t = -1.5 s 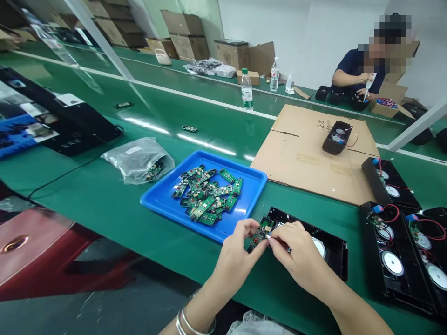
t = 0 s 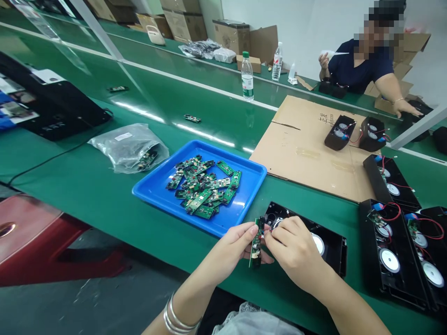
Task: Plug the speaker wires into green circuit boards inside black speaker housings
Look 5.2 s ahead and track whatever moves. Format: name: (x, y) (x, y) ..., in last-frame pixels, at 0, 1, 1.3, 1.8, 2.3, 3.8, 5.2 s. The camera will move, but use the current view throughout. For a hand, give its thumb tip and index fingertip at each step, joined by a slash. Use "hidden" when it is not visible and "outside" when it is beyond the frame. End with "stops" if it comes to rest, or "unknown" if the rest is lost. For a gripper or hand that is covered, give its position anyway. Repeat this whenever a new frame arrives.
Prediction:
small green circuit board: (256, 243) (259, 244) (263, 245) (282, 254) (287, 237) (286, 234) (283, 238)
left hand: (265, 224)/(273, 232) (264, 234)/(273, 238) (267, 236)/(268, 227) (288, 253)/(285, 239) (288, 238)/(286, 224) (289, 239)/(287, 227) (288, 235)/(282, 231)
right hand: (267, 238)/(265, 245) (266, 245)/(262, 251) (277, 237)/(269, 235) (306, 253)/(299, 263) (300, 230)/(297, 228) (292, 241)/(295, 234) (294, 241)/(296, 249)

